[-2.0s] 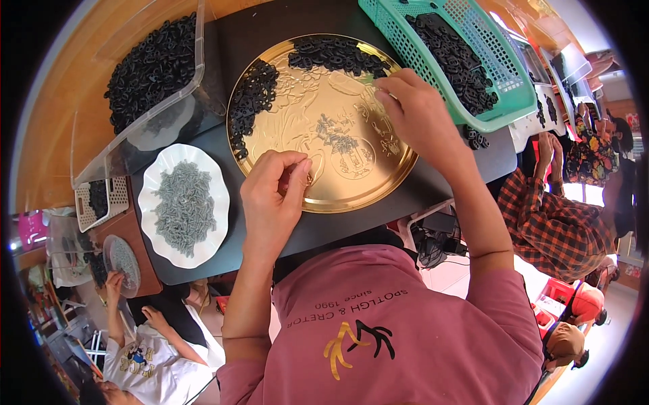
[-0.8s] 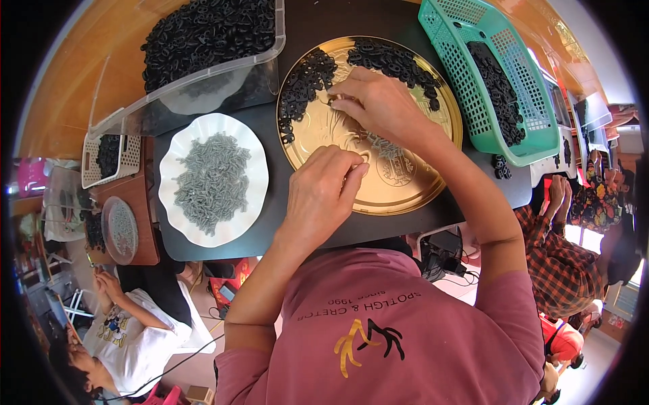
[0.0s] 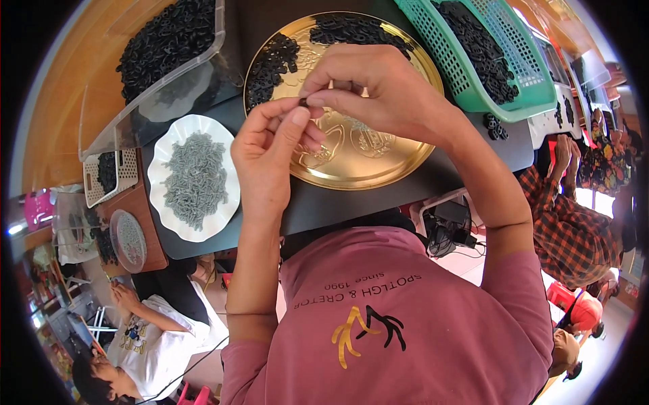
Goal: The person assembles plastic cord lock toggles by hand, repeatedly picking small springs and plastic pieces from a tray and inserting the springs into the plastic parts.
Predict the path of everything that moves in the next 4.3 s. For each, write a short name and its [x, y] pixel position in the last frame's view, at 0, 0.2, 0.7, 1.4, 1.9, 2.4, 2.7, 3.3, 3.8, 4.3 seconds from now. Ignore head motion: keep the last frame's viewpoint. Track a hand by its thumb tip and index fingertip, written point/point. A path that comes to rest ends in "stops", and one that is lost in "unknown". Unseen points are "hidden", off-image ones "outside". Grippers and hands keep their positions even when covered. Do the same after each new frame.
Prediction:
black plastic cord lock plunger: [303, 102] [299, 106] [301, 163] [299, 152] [318, 133] [329, 132] [329, 132] [325, 127] [322, 121] [332, 124]
small metal spring: hidden hidden hidden hidden [324, 119] [332, 119] [331, 122] [328, 123] [338, 110] [338, 119]
left hand: [300, 114]/[303, 102] [291, 114]/[293, 106] [293, 170]/[292, 161] [291, 157]/[291, 149] [310, 136]/[310, 130] [323, 137]/[322, 130] [323, 136]/[323, 130] [325, 134]/[323, 129] [317, 122]/[319, 117] [330, 129]/[331, 124]
right hand: [321, 103]/[316, 93] [319, 100]/[316, 90] [345, 121]/[339, 116] [336, 117]/[334, 107] [335, 122]/[326, 119] [339, 118]/[336, 118] [336, 122]/[337, 123] [332, 129]/[337, 125] [345, 107]/[349, 106] [343, 122]/[348, 117]

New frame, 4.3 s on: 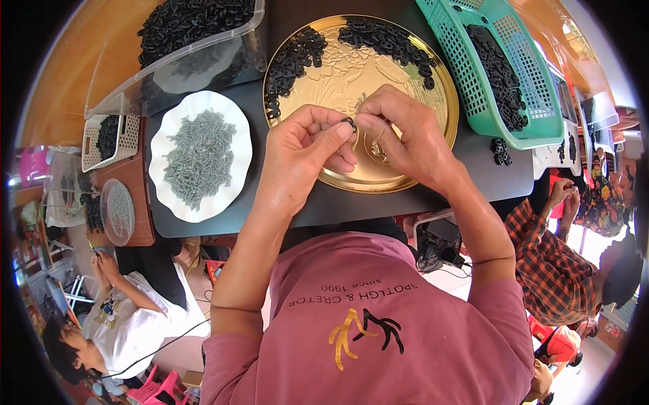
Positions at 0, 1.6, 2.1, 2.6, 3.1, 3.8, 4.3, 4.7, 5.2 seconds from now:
black oval cord lock housing: hidden [346, 63] [337, 63] [340, 62] [359, 83] [366, 96] [360, 102] [349, 108] [345, 107]
right hand: [361, 123]/[366, 119] [370, 59]/[369, 52] [351, 61]/[353, 57] [343, 68]/[344, 63] [370, 89]/[359, 79] [378, 105]/[364, 88] [373, 109]/[359, 93] [363, 113]/[351, 99] [357, 111]/[348, 104]

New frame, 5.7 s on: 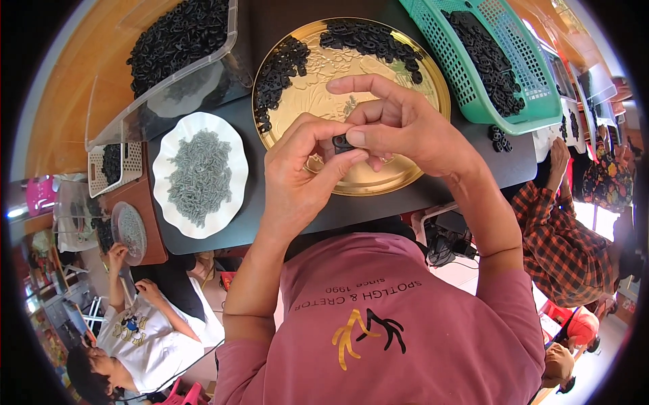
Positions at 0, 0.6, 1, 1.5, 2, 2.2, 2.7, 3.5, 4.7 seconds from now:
black oval cord lock housing: [343, 143] [339, 147] [349, 139] [345, 139] [424, 75] hidden hidden hidden hidden
black plastic cord lock plunger: hidden hidden hidden hidden hidden hidden hidden [318, 81] [308, 127]
left hand: [357, 155]/[350, 131] [353, 155]/[343, 136] [355, 158]/[345, 128] [351, 155]/[339, 128] [352, 157]/[347, 132] [346, 160]/[346, 146] [346, 157]/[345, 151] [343, 153]/[342, 150] [300, 132]/[302, 127]
right hand: [356, 138]/[336, 99] [352, 141]/[330, 100] [366, 138]/[346, 90] [364, 125]/[351, 133] [443, 78]/[432, 72] [519, 45]/[519, 37] [328, 76]/[319, 69] [324, 80]/[328, 75] [383, 107]/[382, 102]

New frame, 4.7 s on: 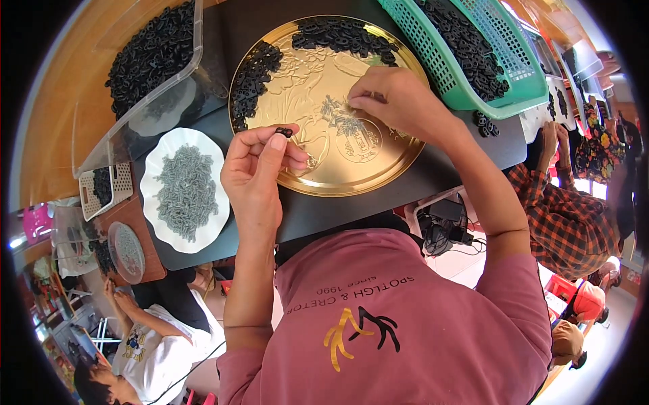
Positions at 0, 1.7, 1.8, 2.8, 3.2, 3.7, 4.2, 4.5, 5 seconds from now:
black plastic cord lock plunger: [284, 133] [308, 129] [308, 129] [310, 133] [308, 126] [311, 130] stops
left hand: [276, 139]/[278, 133] [301, 134]/[302, 129] [301, 134]/[302, 129] [304, 137]/[304, 133] [308, 131]/[308, 130] [305, 133]/[307, 129] [307, 135]/[308, 130] stops
right hand: [360, 103]/[359, 98] [317, 121]/[318, 121] [316, 120]/[319, 121] [313, 125]/[324, 121] [314, 123]/[322, 124] [328, 127]/[329, 118] [324, 129]/[331, 120] [321, 131]/[329, 124] [318, 133]/[325, 132]

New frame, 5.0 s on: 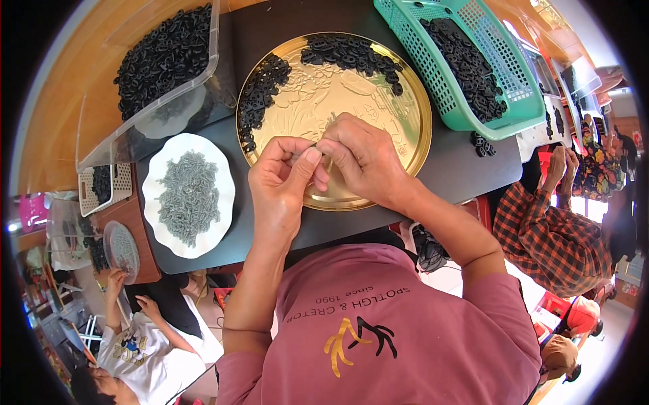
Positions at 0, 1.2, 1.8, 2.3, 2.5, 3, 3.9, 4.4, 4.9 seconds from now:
black oval cord lock housing: hidden [369, 96] [333, 122] [331, 124] [329, 127] [334, 124] [333, 129] [328, 131] [321, 133]
left hand: [315, 152]/[314, 149] [309, 148]/[308, 145] [308, 159]/[306, 150] [304, 161]/[303, 150] [306, 161]/[304, 152] [309, 160]/[307, 150] [311, 151]/[310, 144] stops
right hand: [323, 149]/[330, 148] [370, 100]/[375, 91] [341, 129]/[328, 115] [338, 138]/[326, 121] [337, 137]/[325, 128] [341, 133]/[327, 116] [342, 136]/[332, 122] [338, 140]/[331, 123] [331, 141]/[326, 129]

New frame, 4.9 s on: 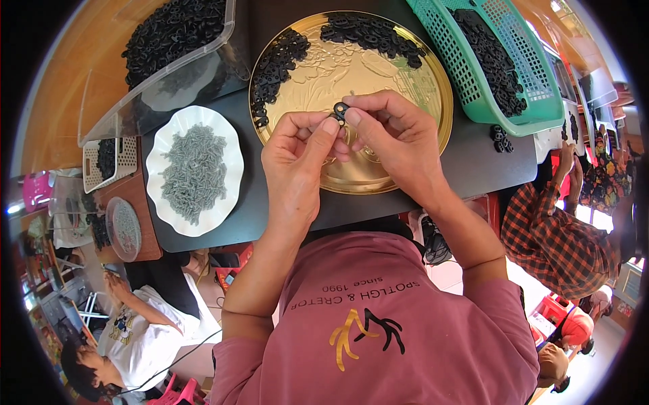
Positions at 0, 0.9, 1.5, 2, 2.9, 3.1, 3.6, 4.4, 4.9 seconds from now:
black oval cord lock housing: [341, 109] [340, 131] [339, 142] [339, 141] hidden hidden hidden hidden hidden
black plastic cord lock plunger: hidden hidden hidden hidden hidden hidden hidden [300, 71] [317, 83]
left hand: [329, 124]/[331, 119] [354, 148]/[341, 120] [354, 153]/[338, 132] [353, 152]/[338, 131] [343, 142]/[336, 139] [343, 142]/[336, 139] [344, 144]/[337, 141] [342, 142]/[334, 140] [324, 130]/[318, 125]
right hand: [352, 118]/[347, 106] [355, 119]/[348, 115] [349, 132]/[352, 151] [351, 133]/[357, 154] [361, 53]/[356, 48] [332, 45]/[326, 40] [323, 61]/[321, 53] [309, 73]/[312, 68] [332, 85]/[331, 77]

